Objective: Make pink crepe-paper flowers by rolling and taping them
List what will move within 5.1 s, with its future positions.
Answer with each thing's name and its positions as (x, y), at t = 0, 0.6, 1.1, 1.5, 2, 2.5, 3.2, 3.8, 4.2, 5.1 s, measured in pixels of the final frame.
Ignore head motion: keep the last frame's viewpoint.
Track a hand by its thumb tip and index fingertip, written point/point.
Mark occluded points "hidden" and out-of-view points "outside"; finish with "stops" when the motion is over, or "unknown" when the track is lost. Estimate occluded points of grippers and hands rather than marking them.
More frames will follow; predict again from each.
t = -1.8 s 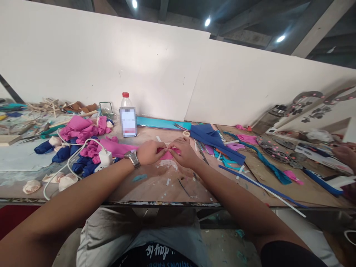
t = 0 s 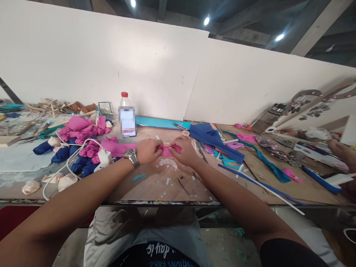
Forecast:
left hand: (160, 149)/(161, 149) (159, 147)/(160, 147) (160, 144)/(160, 145) (162, 150)/(163, 151) (162, 152)/(160, 157) (164, 154)/(159, 156) (164, 154)/(158, 156) (161, 152)/(163, 156) stops

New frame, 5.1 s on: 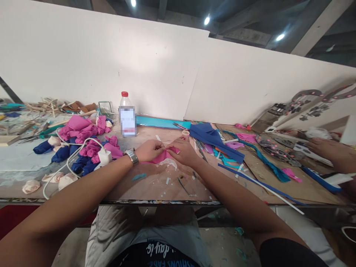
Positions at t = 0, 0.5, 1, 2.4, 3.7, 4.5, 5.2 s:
left hand: (166, 149)/(162, 154) (165, 149)/(164, 152) (166, 150)/(164, 153) (165, 150)/(162, 153) (166, 151)/(162, 153) (160, 149)/(159, 150) (159, 149)/(160, 150)

